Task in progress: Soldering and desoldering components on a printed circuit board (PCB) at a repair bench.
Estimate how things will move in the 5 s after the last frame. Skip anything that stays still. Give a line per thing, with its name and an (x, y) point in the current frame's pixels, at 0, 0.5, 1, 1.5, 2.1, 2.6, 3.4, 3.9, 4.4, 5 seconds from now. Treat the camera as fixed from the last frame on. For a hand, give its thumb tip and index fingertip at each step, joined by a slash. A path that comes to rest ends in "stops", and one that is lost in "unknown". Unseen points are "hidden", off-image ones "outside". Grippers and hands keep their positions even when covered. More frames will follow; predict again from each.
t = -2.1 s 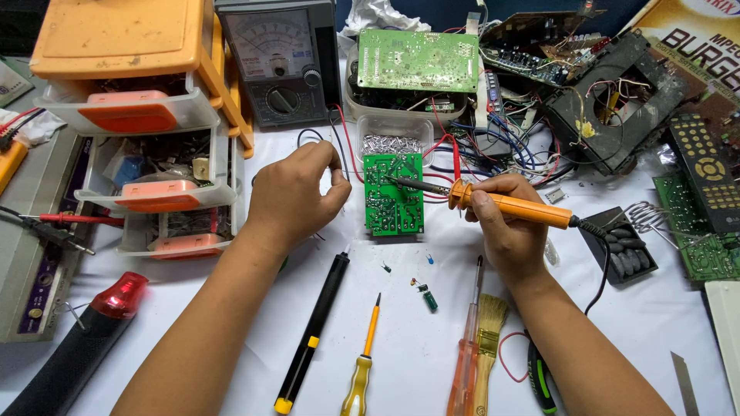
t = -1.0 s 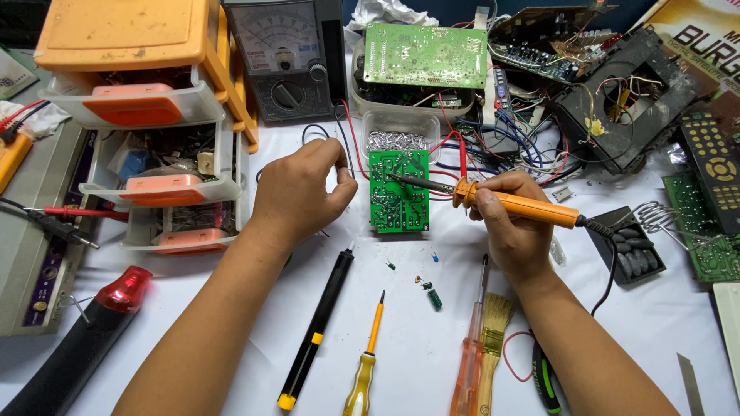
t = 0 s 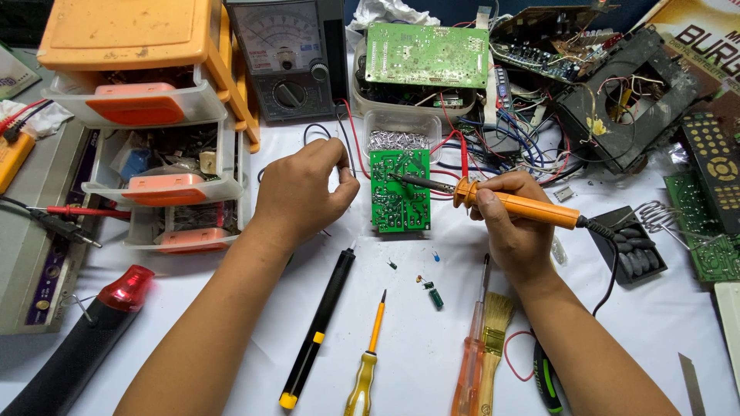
orange soldering iron: (496, 200) (496, 200) (496, 199) (512, 199) (512, 202) (511, 207) (509, 206) (502, 210) stops
thin solder wire: (361, 170) (361, 169) (362, 169) (357, 164) (366, 173) (364, 174) (361, 195) stops
left hand: (342, 171)/(344, 168) (342, 171)/(344, 168) (342, 170)/(344, 167) (338, 165)/(339, 164) (355, 169)/(359, 167) (352, 174)/(353, 171) (340, 196)/(342, 197) stops
right hand: (488, 190)/(482, 187) (486, 191)/(482, 188) (488, 191)/(484, 187) (507, 189)/(500, 186) (505, 189)/(499, 191) (505, 198)/(500, 200) (501, 195)/(497, 197) (496, 198)/(491, 199) stops

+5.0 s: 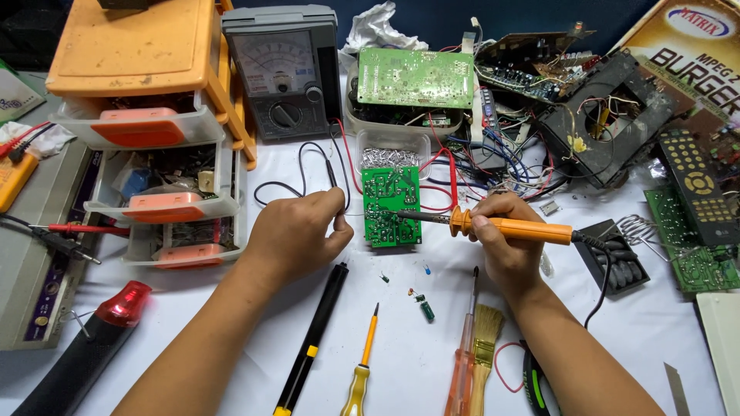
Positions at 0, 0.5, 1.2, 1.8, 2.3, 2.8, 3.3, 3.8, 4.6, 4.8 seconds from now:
left hand: (335, 214)/(336, 217) (337, 215)/(336, 217) (335, 213)/(335, 216) (335, 213)/(334, 216) (335, 215)/(335, 215) (335, 209)/(335, 213) (341, 210)/(353, 199) (341, 213)/(356, 194) stops

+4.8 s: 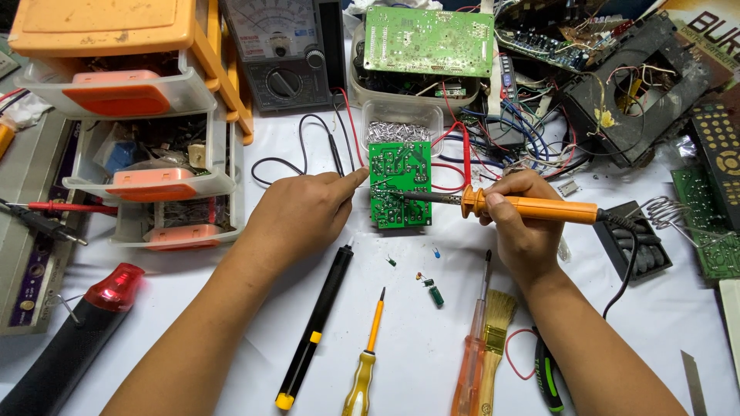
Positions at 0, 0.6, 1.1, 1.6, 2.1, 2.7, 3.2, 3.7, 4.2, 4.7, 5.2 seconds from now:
thin solder wire: (362, 188) (361, 188) (361, 188) (360, 189) (361, 189) (361, 188) (361, 188) (360, 189) (362, 188) (333, 195) (332, 194)
left hand: (344, 192)/(362, 170) (345, 193)/(363, 171) (344, 193)/(363, 170) (343, 193)/(363, 170) (344, 194)/(362, 171) (343, 193)/(363, 171) (344, 192)/(362, 170) (344, 193)/(362, 170) (344, 193)/(360, 174) (343, 184)/(341, 185) (339, 180)/(340, 182)

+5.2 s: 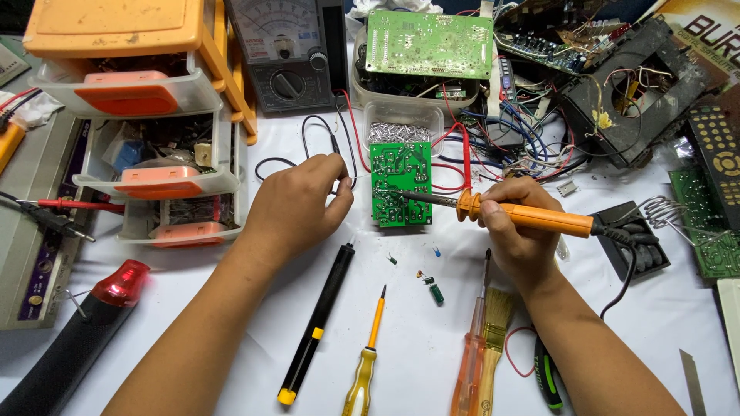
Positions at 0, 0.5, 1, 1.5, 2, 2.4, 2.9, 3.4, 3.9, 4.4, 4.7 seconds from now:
orange soldering iron: (496, 211) (502, 212) (497, 213) (497, 212) (495, 212) (495, 212) (508, 206) (500, 208) (508, 208) stops
thin solder wire: (334, 193) (358, 184) (364, 188) (363, 187) (363, 185) (363, 185) (365, 191) (365, 192) (366, 193) (368, 198) (369, 199)
left hand: (342, 180)/(342, 181) (343, 179)/(342, 180) (345, 189)/(346, 199) (344, 188)/(348, 196) (343, 187)/(342, 190) (342, 187)/(342, 189) (345, 192)/(345, 191) (347, 192)/(347, 194) stops
right hand: (492, 200)/(488, 198) (496, 203)/(494, 202) (493, 202)/(491, 202) (493, 201)/(488, 201) (491, 202)/(488, 202) (491, 201)/(488, 201) (505, 195)/(500, 197) (499, 196)/(494, 196) (505, 195)/(500, 197) (510, 198)/(506, 200) (510, 199)/(506, 200)

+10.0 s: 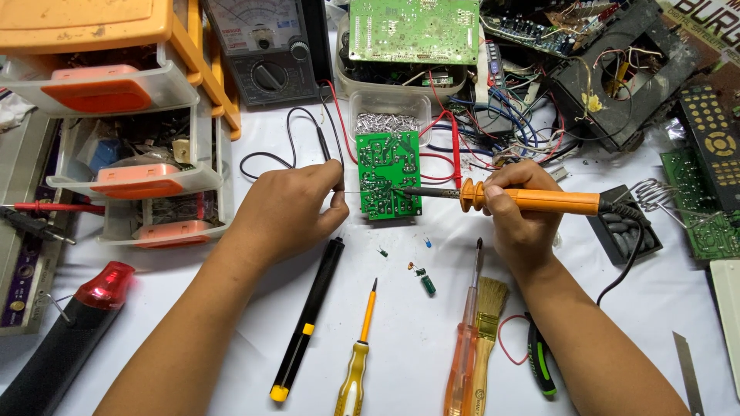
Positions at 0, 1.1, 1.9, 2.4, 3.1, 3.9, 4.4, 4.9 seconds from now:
right hand: (498, 184)/(497, 188) (505, 184)/(504, 184) (496, 187)/(494, 191) (490, 190)/(487, 192) stops

